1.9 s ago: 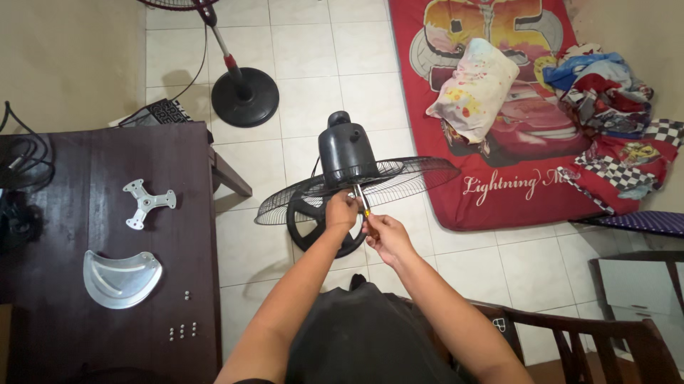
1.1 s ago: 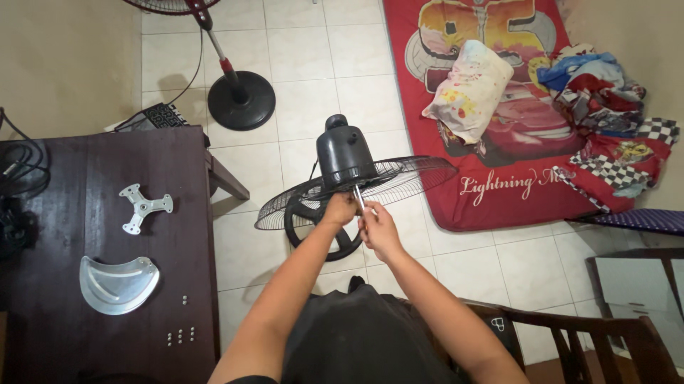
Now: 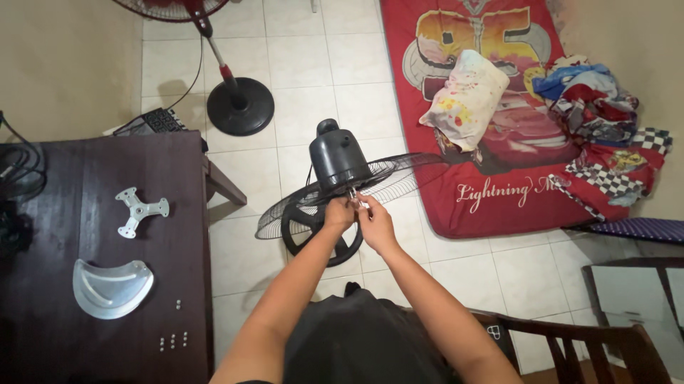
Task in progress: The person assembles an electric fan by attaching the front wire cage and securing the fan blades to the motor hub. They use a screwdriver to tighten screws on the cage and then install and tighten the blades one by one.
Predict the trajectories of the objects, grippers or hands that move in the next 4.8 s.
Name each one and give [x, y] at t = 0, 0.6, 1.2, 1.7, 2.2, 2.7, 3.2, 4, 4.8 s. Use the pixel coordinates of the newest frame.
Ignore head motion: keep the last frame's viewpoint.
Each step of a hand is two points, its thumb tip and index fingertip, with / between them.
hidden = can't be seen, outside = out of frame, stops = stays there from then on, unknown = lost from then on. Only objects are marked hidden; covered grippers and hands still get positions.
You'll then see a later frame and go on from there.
yellow-handled screwdriver: [363, 207] [264, 283] [157, 337] [158, 337] [207, 326] [305, 300] [354, 274] [340, 277] [336, 253]
black pedestal fan with wire cage: [343, 177] [339, 203] [339, 203] [339, 203] [339, 203] [339, 203] [339, 203] [339, 203] [349, 198]
small silver screw: [178, 302] [178, 302] [178, 302] hidden hidden hidden hidden [328, 238] [339, 221]
left hand: [353, 199]/[352, 203] [274, 285]/[273, 281] outside [142, 380]/outside [176, 360]/[168, 356] [288, 313]/[285, 309] [338, 273]/[337, 271] [317, 249]/[323, 247] [329, 222]/[334, 221]
right hand: [361, 208]/[357, 196] [268, 288]/[269, 283] [161, 344]/[155, 336] [160, 334]/[153, 338] [201, 338]/[205, 334] [297, 306]/[299, 301] [355, 285]/[350, 279] [341, 288]/[336, 276] [333, 258]/[330, 247]

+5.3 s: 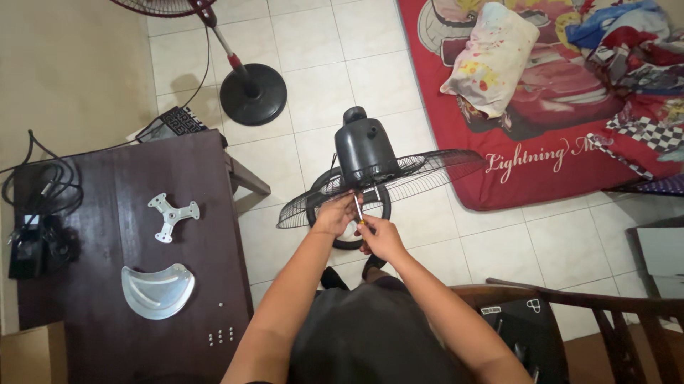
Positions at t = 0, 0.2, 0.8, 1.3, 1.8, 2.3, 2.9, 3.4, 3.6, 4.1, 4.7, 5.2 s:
left hand: [352, 194]/[354, 192] [353, 195]/[355, 192] [348, 196]/[352, 192] [343, 217]/[344, 220] [288, 219]/[284, 194] [286, 209]/[288, 198] stops
right hand: [359, 226]/[356, 217] [360, 225]/[358, 218] [362, 222]/[358, 226] [362, 221]/[358, 224] [370, 218]/[363, 221] [368, 221]/[361, 224] [364, 218]/[364, 222] [363, 218]/[362, 220] [369, 218]/[360, 220] [371, 216]/[363, 219] [360, 217]/[362, 219] [359, 217]/[361, 219]

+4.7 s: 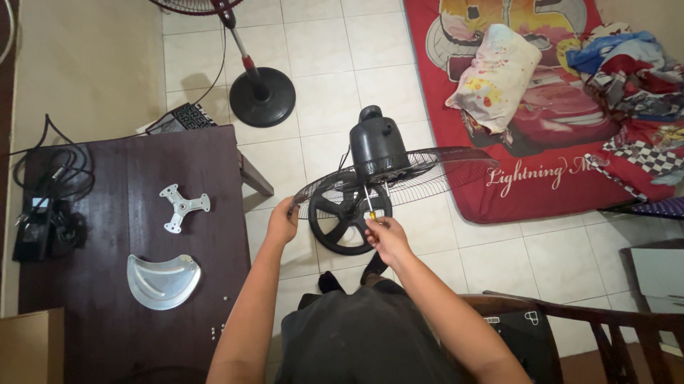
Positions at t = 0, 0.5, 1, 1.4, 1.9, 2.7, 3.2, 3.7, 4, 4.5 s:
yellow-handled screwdriver: [372, 213] [371, 213] [371, 211] [377, 210] [379, 203] [380, 201] [383, 201] [379, 213] [357, 240] [245, 307]
black pedestal fan with wire cage: [379, 165] [378, 165] [379, 162] [381, 163] [383, 157] [380, 163] [381, 162] [376, 166] [373, 182] [363, 180]
left hand: [297, 207]/[299, 197] [296, 208]/[299, 197] [298, 208]/[300, 198] [302, 212]/[305, 198] [302, 207]/[316, 189] [300, 214]/[314, 196] [303, 217]/[318, 198] [300, 220]/[312, 201] [295, 245]/[283, 223] [232, 348]/[225, 342]
right hand: [369, 218]/[371, 221] [368, 218]/[370, 220] [371, 217]/[371, 218] [371, 215]/[376, 200] [383, 203]/[378, 197] [378, 202]/[374, 194] [376, 201]/[372, 192] [379, 206]/[373, 202] [351, 239]/[353, 245] [244, 317]/[244, 305]

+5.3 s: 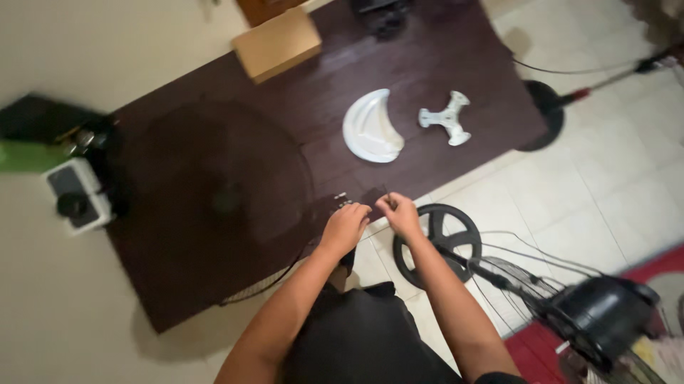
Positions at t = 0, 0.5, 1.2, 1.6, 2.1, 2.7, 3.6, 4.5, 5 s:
yellow-handled screwdriver: [388, 202] [467, 282] [528, 380] outside outside [566, 374] [571, 366] [565, 360] [564, 360]
black pedestal fan with wire cage: [582, 320] [582, 320] [582, 320] [582, 320] [582, 320] [582, 320] [591, 309] stops
small silver screw: hidden hidden [486, 315] [496, 314] [503, 312] [520, 306] [525, 302] [523, 297] hidden
left hand: [368, 222]/[369, 213] [453, 283]/[450, 277] [518, 339]/[517, 338] [541, 340]/[542, 342] [552, 343]/[553, 346] [573, 338]/[567, 337] [569, 330]/[570, 332] [565, 323]/[565, 325] [569, 328]/[569, 327]
right hand: [379, 203]/[382, 202] [457, 280]/[458, 282] outside/[516, 378] outside outside [560, 377]/[563, 365] [566, 368]/[571, 359] [564, 364]/[560, 358] [566, 365]/[560, 357]

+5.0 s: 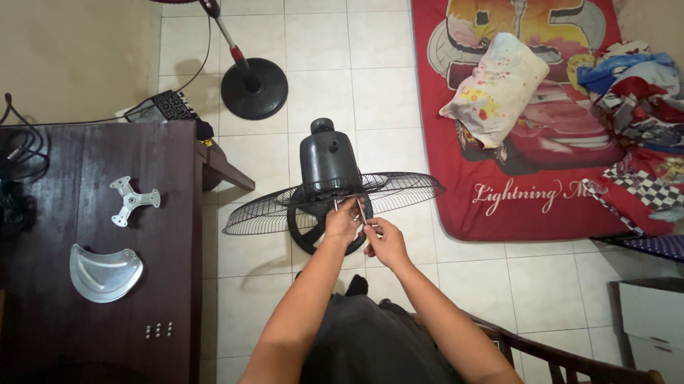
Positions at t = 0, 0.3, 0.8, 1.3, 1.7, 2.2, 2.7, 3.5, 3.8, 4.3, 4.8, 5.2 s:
left hand: [354, 199]/[356, 197] [357, 199]/[357, 197] [342, 199]/[348, 198] [349, 204]/[350, 207] [348, 202]/[348, 206] [347, 203]/[348, 205] [345, 212]/[349, 215] [345, 218]/[347, 213] [344, 216]/[347, 212] [346, 211]/[350, 212] [345, 212]/[347, 207] [346, 195]/[351, 195]
right hand: [366, 227]/[366, 224] [367, 227]/[366, 224] [368, 225]/[364, 221] [368, 227]/[371, 226] [367, 228]/[373, 226] [367, 228]/[372, 226] [370, 224]/[373, 224] [374, 225]/[377, 225] [378, 223]/[372, 228] [380, 224]/[371, 228] [379, 223]/[371, 226] [377, 219]/[370, 223]

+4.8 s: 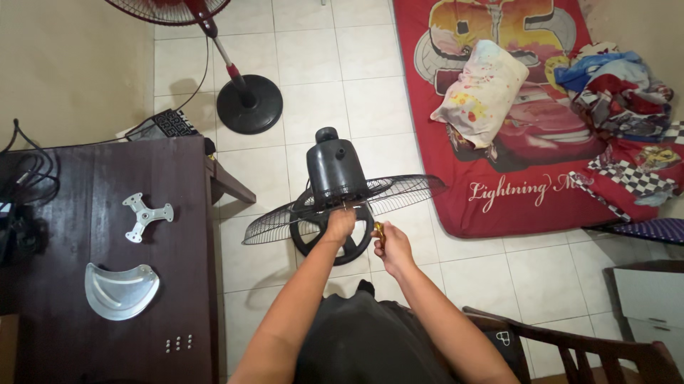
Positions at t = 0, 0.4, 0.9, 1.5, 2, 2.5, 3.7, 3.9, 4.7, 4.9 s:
yellow-handled screwdriver: [378, 227] [378, 220] [375, 223] [373, 221] [375, 222] [378, 227] [342, 268] [282, 297] [170, 239] [175, 226]
black pedestal fan with wire cage: [339, 188] [337, 183] [335, 185] [338, 189] [338, 192] [339, 192] [330, 217] stops
three-armed metal blade hub: [145, 214] [145, 214] [145, 214] [145, 214] [145, 214] [145, 214] [145, 214] [145, 214] [145, 214] [157, 234]
left hand: [351, 216]/[352, 211] [351, 198]/[356, 199] [347, 206]/[348, 202] [349, 208]/[349, 208] [351, 212]/[350, 210] [353, 212]/[351, 209] [320, 270]/[318, 271] [276, 306]/[274, 305] [112, 281]/[104, 277] [130, 260]/[118, 254]
right hand: [385, 224]/[378, 228] [383, 220]/[376, 224] [382, 220]/[372, 228] [377, 221]/[373, 218] [372, 220]/[371, 212] [379, 214]/[381, 224] [338, 273]/[341, 268] [284, 304]/[285, 298] [163, 245]/[169, 240] [170, 235]/[177, 227]

